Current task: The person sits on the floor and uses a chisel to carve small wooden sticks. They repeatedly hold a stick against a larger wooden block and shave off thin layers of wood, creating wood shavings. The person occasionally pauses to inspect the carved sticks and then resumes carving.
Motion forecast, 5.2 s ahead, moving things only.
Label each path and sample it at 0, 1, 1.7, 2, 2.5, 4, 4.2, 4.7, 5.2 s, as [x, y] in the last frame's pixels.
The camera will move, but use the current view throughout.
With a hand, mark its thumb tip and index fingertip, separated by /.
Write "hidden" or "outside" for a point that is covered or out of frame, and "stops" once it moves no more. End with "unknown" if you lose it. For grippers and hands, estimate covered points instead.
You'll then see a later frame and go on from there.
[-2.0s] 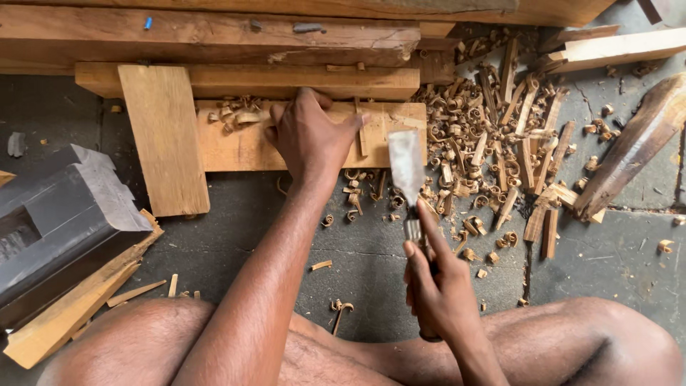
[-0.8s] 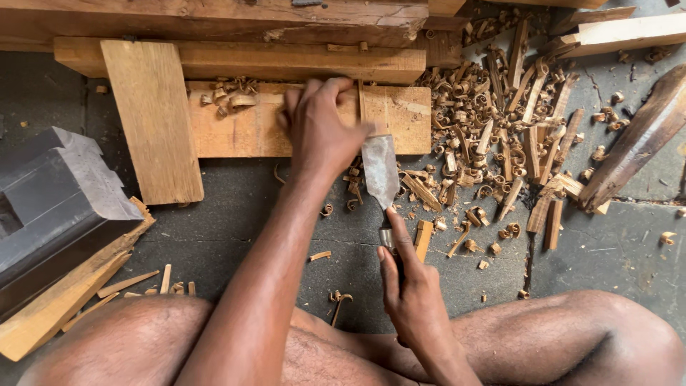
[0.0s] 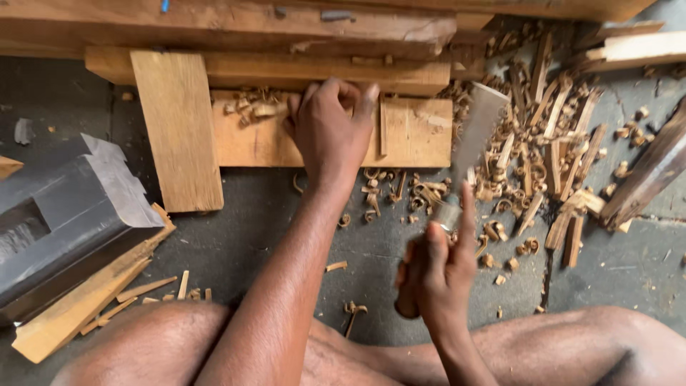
wide chisel with wooden handle: [446, 214] [404, 246] [394, 195] [397, 188] [455, 242] [393, 234] [391, 236] [392, 234] [389, 230]
thin wooden stick: [383, 129] [383, 129] [383, 129] [383, 129] [379, 137] [377, 120] [377, 118] [376, 116] [378, 111]
left hand: [376, 94]/[352, 106] [401, 160]/[364, 100] [399, 127]/[361, 122] [369, 106]/[354, 102] [359, 117]/[358, 124] [378, 110]/[351, 110] [381, 107]/[349, 106] [382, 110]/[349, 110] [388, 170]/[332, 90]
right hand: [433, 223]/[467, 183] [397, 258]/[410, 211] [386, 211]/[398, 167] [390, 198]/[409, 157] [447, 260]/[469, 215] [387, 265]/[415, 225] [385, 276]/[410, 229] [388, 269]/[409, 228] [388, 263]/[411, 226]

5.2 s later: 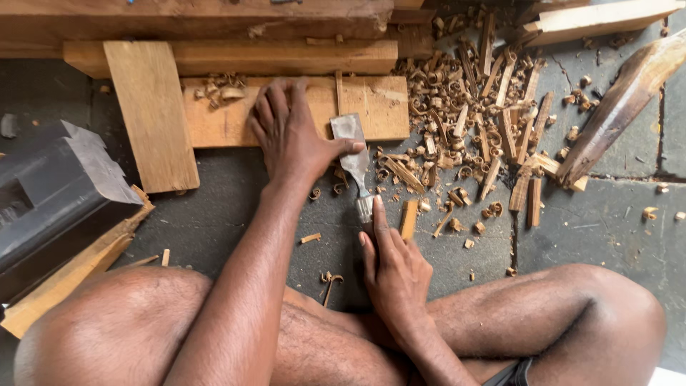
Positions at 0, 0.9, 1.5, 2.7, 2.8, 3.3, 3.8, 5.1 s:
wide chisel with wooden handle: [364, 208] [363, 193] [428, 166] [415, 190] stops
thin wooden stick: [340, 94] [340, 94] [340, 94] [301, 88] [318, 105] [337, 113] [344, 110] [368, 102]
light wooden stick: hidden hidden hidden hidden hidden [466, 153] [469, 141] [520, 95]
left hand: [360, 152]/[299, 77] [362, 130]/[295, 75] [331, 106]/[314, 89] [337, 100]/[320, 72] [346, 121]/[331, 88] [364, 128]/[350, 91] [372, 129]/[360, 91] [398, 122]/[383, 77]
right hand: [365, 239]/[383, 201] [359, 232]/[381, 187] [401, 202]/[445, 164] [464, 196]/[463, 175] [483, 162]/[483, 154] [481, 173]/[484, 169] [474, 158]/[486, 141] [528, 123]/[527, 112]

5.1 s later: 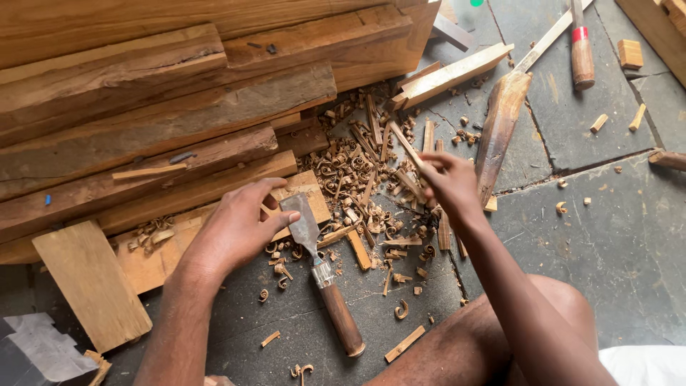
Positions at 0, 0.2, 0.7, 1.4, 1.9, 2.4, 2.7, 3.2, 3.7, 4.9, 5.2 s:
light wooden stick: [407, 147] [407, 180] [356, 209] [341, 220] [315, 183] [297, 166] [298, 177] [304, 193] [317, 220] hidden hidden
bunch of wooden sticks: hidden hidden hidden hidden hidden [479, 124] [439, 129] [448, 133] [452, 216] [353, 239] [341, 241]
left hand: [298, 216]/[280, 182] [329, 220]/[314, 183] [355, 208]/[331, 175] [335, 228]/[334, 213] [309, 196]/[313, 183] [299, 175]/[293, 151] [313, 186]/[306, 174] [325, 179]/[323, 183] [335, 200]/[336, 193] [352, 227]/[343, 207] [345, 218]/[330, 205]
right hand: [421, 168]/[419, 158] [437, 205]/[427, 196] [388, 235]/[377, 222] [374, 231]/[369, 216] [370, 144]/[375, 121] [453, 139]/[457, 135] [416, 143]/[437, 133] [429, 151]/[449, 137] [428, 219]/[441, 210] [351, 250]/[355, 227] [367, 238]/[364, 226]

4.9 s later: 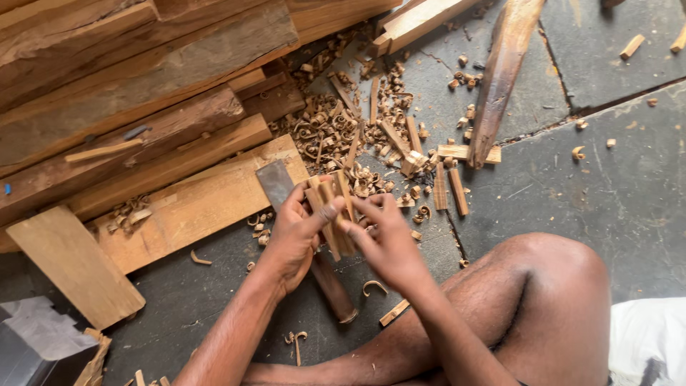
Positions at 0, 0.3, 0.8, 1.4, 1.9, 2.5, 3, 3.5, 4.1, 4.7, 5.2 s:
bunch of wooden sticks: [330, 217] [306, 221] [312, 221] [272, 238] [463, 204] [531, 193] stops
brown wooden stick: [458, 191] [458, 191] [452, 192] [459, 173] [660, 164] [634, 165] [636, 171] [629, 176] [630, 180] [569, 188] [569, 188]
pale flat wooden stick: [468, 153] [468, 153] [468, 153] [468, 153] [468, 153] [468, 153] [493, 150] [529, 168] [557, 181] hidden hidden
handful of wooden sticks: hidden hidden hidden hidden hidden hidden hidden hidden hidden [412, 135] [358, 128]
left hand: [339, 200]/[332, 178] [331, 191]/[319, 177] [312, 159]/[322, 167] [266, 189]/[264, 182] [479, 182]/[439, 178] [561, 171]/[504, 134] [449, 159]/[468, 145] [514, 173]/[501, 164] [552, 192]/[535, 166] [407, 149]/[387, 134] [358, 139]/[347, 115]
right hand: [345, 224]/[349, 198] [359, 211]/[357, 197] [441, 197]/[446, 188] [456, 185]/[467, 167] [658, 160]/[667, 153] [642, 159]/[654, 146] [648, 166]/[661, 152] [647, 171]/[659, 157] [657, 174]/[666, 162] [539, 120]/[533, 112] [410, 169]/[414, 162]

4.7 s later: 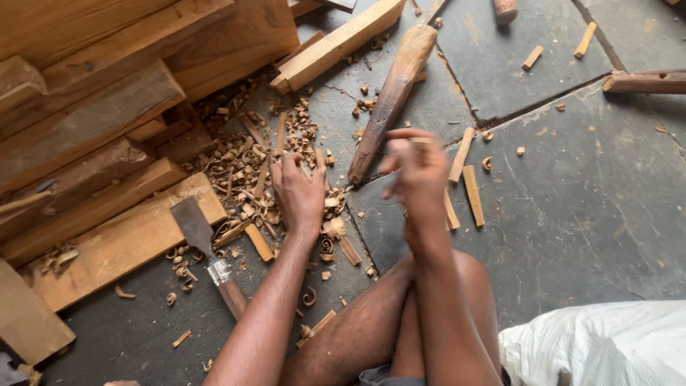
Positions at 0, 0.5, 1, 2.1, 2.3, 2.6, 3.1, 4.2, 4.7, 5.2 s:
handful of wooden sticks: [317, 161] [260, 162] [253, 126] [269, 190] [284, 281] [284, 269] [290, 261] stops
left hand: [320, 173]/[299, 162] [268, 171]/[254, 150] [262, 140]/[242, 125] [287, 195]/[282, 174] [292, 272]/[279, 251] [277, 268]/[261, 251] [166, 290]/[155, 265] [231, 282]/[222, 260] [228, 293]/[236, 264] [230, 291]/[236, 263]
right hand: [394, 141]/[393, 133] [323, 192]/[329, 185] [359, 156]/[367, 136] [342, 147]/[350, 143] [292, 205]/[296, 183] [289, 248]/[284, 237] [280, 237]/[292, 223] [229, 284]/[215, 267] [240, 268]/[243, 246] [235, 267]/[239, 249]

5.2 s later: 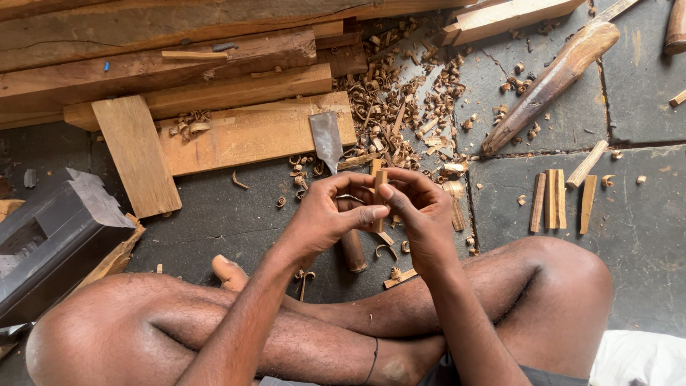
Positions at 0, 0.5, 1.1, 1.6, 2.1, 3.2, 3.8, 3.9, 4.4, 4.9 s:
wide chisel with wooden handle: [342, 197] [342, 197] [342, 197] [340, 190] [357, 195] [316, 218] [316, 202] [315, 189] [303, 172] [337, 212]
short brown wooden stick: [381, 198] [375, 203] [359, 189] [305, 144] [282, 117] [287, 120] [287, 108] [287, 108] [287, 115] [287, 121]
left hand: [380, 210]/[381, 186] [375, 207]/[379, 177] [358, 186]/[359, 167] [312, 154]/[305, 137] [286, 118]/[274, 104] [295, 124]/[280, 109] [312, 150]/[246, 103] [308, 135]/[245, 110] [286, 111]/[238, 89] [271, 133]/[287, 116]
right hand: [387, 189]/[385, 175] [381, 191]/[383, 175] [383, 189]/[383, 178] [334, 234]/[355, 192] [353, 232]/[370, 189] [316, 244]/[329, 201] [314, 224]/[326, 183] [316, 214]/[329, 176] [299, 193]/[321, 156] [333, 240]/[350, 194]

